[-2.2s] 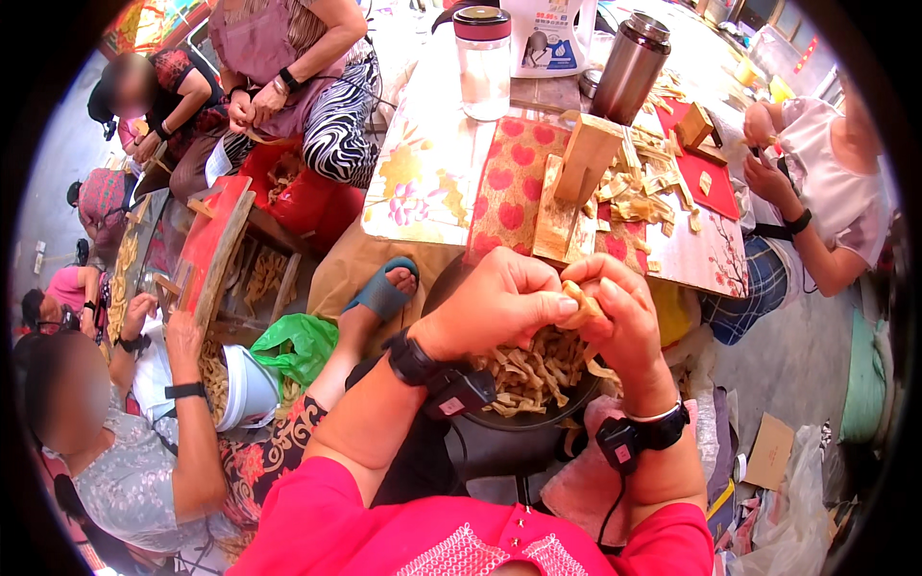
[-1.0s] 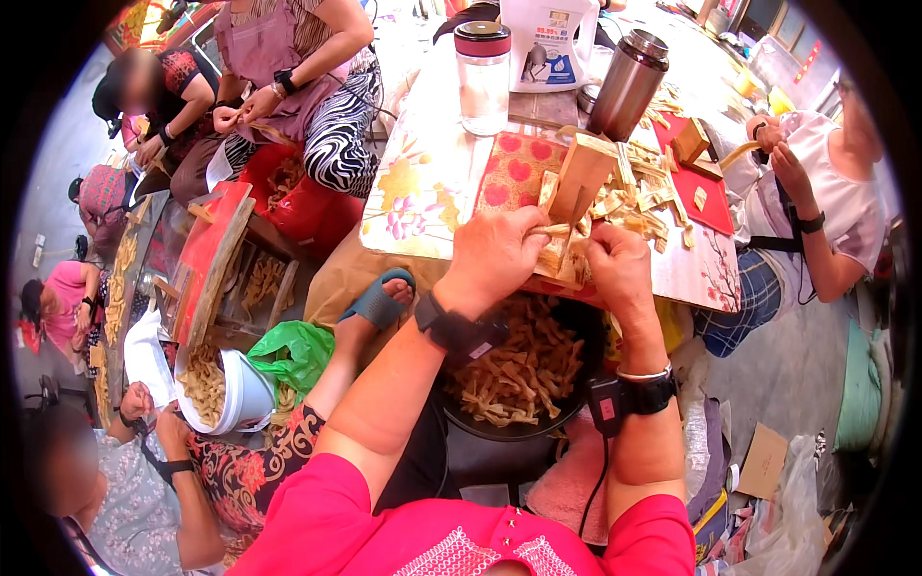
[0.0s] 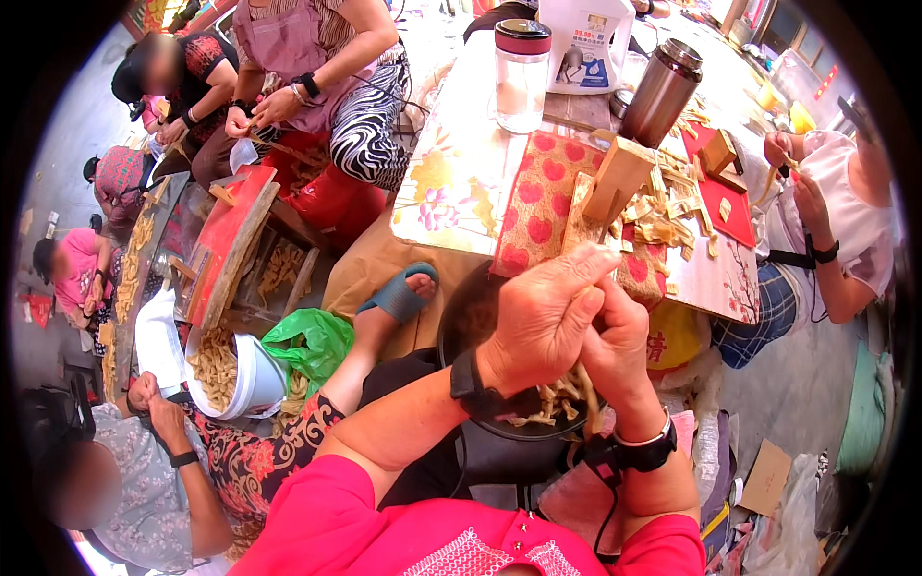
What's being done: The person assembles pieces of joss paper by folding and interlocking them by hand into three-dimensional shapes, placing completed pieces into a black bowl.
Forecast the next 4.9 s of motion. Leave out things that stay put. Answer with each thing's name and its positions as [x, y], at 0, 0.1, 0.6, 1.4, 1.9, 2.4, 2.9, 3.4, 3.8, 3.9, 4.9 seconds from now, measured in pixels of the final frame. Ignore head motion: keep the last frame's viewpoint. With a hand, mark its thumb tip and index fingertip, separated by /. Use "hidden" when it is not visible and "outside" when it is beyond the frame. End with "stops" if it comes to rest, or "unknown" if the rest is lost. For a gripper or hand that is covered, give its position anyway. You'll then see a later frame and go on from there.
short tan strip: [594, 288] [601, 281] [588, 310] [595, 293] [592, 320] [608, 244] [611, 266] [551, 296] [592, 287] [601, 290] [607, 320]
left hand: [591, 291]/[602, 255] [579, 300]/[600, 260] [570, 302]/[576, 297] [596, 307]/[578, 327] [576, 298]/[561, 285] [584, 243]/[580, 234] [597, 290]/[583, 269] [494, 202]/[521, 223] [585, 289]/[597, 260] [585, 302]/[601, 268] [572, 294]/[573, 295]
right hand: [577, 299]/[569, 285] [585, 288]/[578, 277] [587, 305]/[579, 308] [613, 291]/[597, 299] [612, 317]/[610, 323] [625, 247]/[622, 254] [623, 252]/[607, 269] [560, 306]/[564, 326] [577, 301]/[569, 295] [588, 296]/[580, 289] [631, 332]/[616, 321]

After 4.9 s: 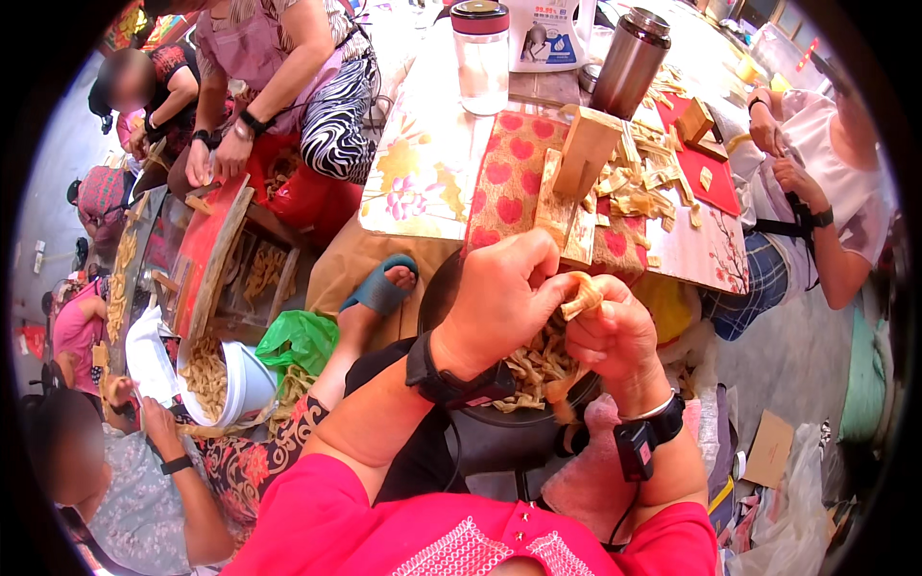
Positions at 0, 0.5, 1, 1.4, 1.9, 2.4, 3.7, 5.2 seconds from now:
short tan strip: [582, 295] [583, 289] [576, 306] [578, 206] [559, 246] [516, 270] [568, 291] [574, 219]
left hand: [544, 271]/[545, 272] [561, 284]/[543, 316] [553, 325]/[544, 319] [551, 205]/[547, 200] [563, 253]/[577, 262] [472, 202]/[487, 203] [545, 272]/[552, 267] [552, 221]/[546, 213]
right hand: [608, 307]/[591, 296] [614, 290]/[602, 296] [593, 302]/[596, 310] [598, 207]/[596, 214] [570, 244]/[559, 279] [546, 277]/[529, 293] [571, 302]/[564, 299] [598, 223]/[597, 235]

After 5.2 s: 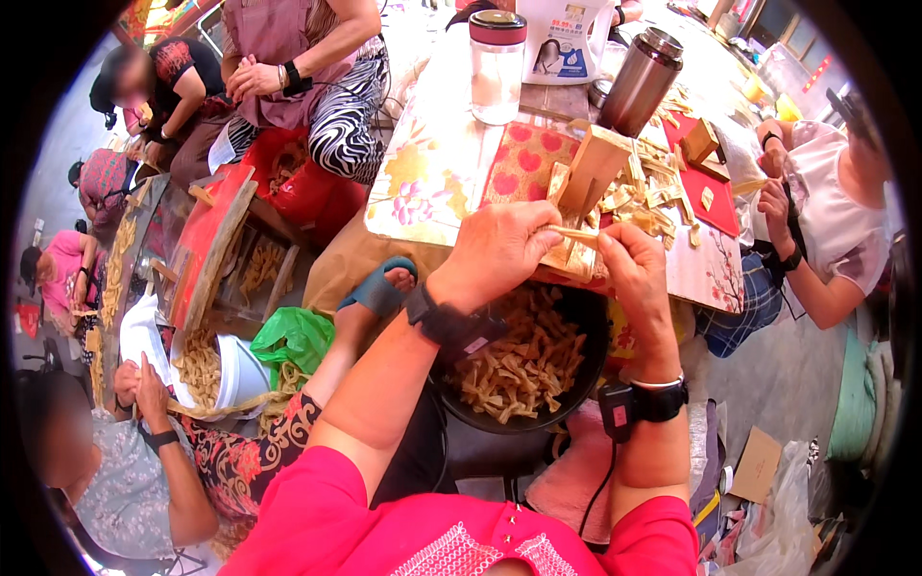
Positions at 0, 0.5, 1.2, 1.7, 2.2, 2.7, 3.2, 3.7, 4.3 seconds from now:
short tan strip: [578, 235] [585, 244] [543, 287] [573, 270] [545, 298] [572, 298] [574, 317] [564, 318] [573, 226]
left hand: [557, 236]/[551, 227] [558, 273]/[557, 248] [537, 252]/[534, 245] [569, 294]/[587, 285] [536, 296]/[538, 301] [555, 300]/[551, 297] [539, 305]/[510, 330] [550, 330]/[547, 312] [547, 231]/[545, 220]
right hand: [601, 240]/[599, 251] [598, 243]/[582, 256] [559, 278]/[537, 297] [565, 282]/[563, 284] [560, 297]/[559, 303] [595, 290]/[578, 294] [631, 314]/[606, 313] [578, 315]/[579, 321] [605, 229]/[600, 243]

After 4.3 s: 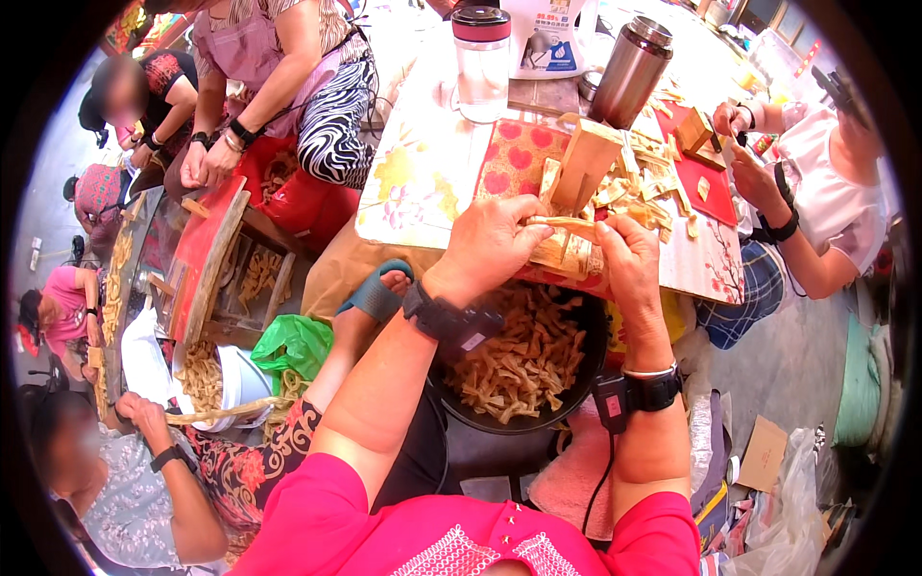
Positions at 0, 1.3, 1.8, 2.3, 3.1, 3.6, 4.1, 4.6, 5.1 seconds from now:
short tan strip: [568, 223] [587, 269] [559, 489] outside hidden hidden hidden hidden hidden
long tan strip: hidden hidden hidden [691, 546] [715, 416] hidden hidden [661, 470] [682, 374]
left hand: [542, 229]/[540, 218] [568, 283]/[580, 267] [548, 492]/[526, 475] outside/[486, 569] [627, 459]/[632, 433] [658, 489]/[673, 454] [660, 292]/[648, 317] [666, 454]/[647, 454] [625, 445]/[646, 455]
right hand: [601, 224]/[597, 239] [601, 269]/[587, 282] [556, 506]/[564, 480] outside [736, 382]/[729, 394] unknown

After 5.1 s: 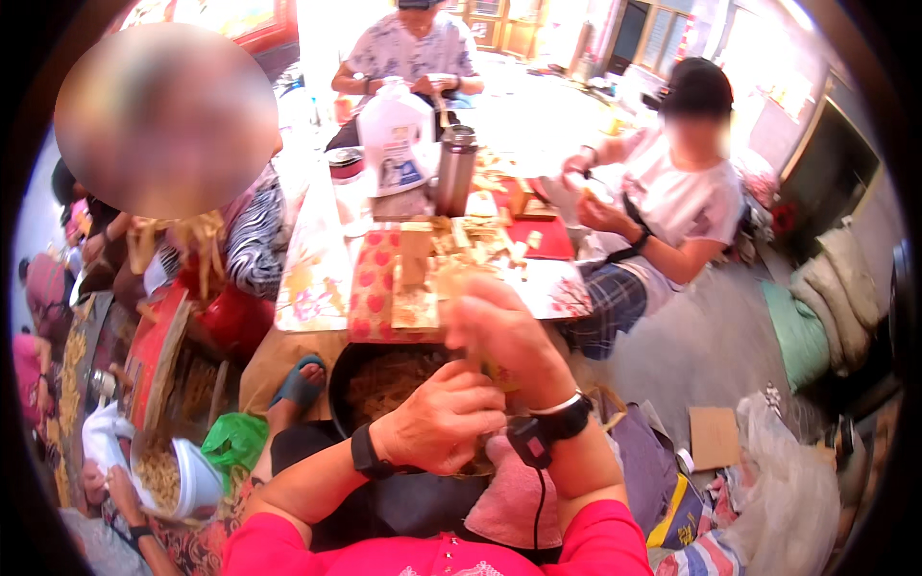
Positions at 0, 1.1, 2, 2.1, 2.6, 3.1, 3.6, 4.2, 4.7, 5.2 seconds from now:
long tan strip: [483, 353] [360, 350] [416, 355] [416, 355] [410, 349] [413, 341] [420, 340] [420, 297] [407, 320] [389, 331]
left hand: [480, 425]/[496, 426] [328, 294]/[350, 309] [409, 355]/[410, 346] [409, 355]/[410, 346] [404, 353]/[402, 351] [411, 353]/[401, 347] [394, 338]/[384, 355] [405, 306]/[402, 302] [407, 315]/[421, 320] [374, 312]/[385, 304]
right hand: [463, 297]/[456, 307] [389, 357]/[390, 375] [429, 343]/[423, 350] [428, 343]/[422, 349] [417, 354]/[413, 352] [431, 344]/[418, 342] [452, 340]/[451, 346] [439, 297]/[442, 305] [414, 323]/[412, 345] [398, 345]/[390, 341]

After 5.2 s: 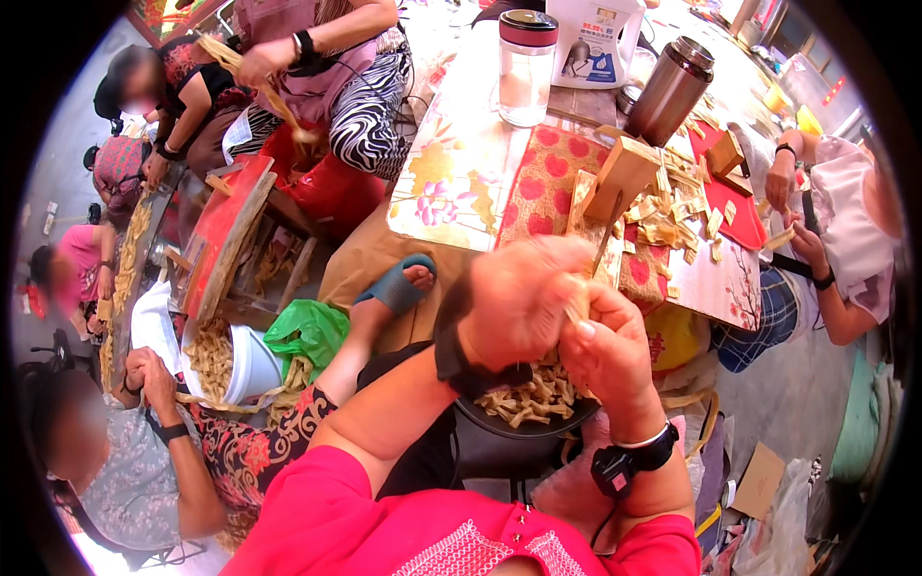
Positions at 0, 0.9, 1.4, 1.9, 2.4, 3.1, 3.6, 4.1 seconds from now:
long tan strip: [578, 300] [590, 314] [603, 311] [604, 321] [598, 305] [660, 253] [667, 298] [628, 323]
left hand: [570, 271]/[578, 254] [573, 309]/[569, 310] [583, 324]/[580, 313] [576, 306]/[549, 326] [578, 314]/[565, 306] [565, 238]/[548, 241] [590, 280]/[558, 313] [588, 281]/[560, 311]
right hand: [575, 314]/[561, 300] [584, 326]/[586, 315] [614, 320]/[601, 317] [631, 327]/[624, 331] [620, 301]/[619, 311] [666, 249]/[660, 261] [673, 288]/[663, 304] [635, 307]/[621, 322]

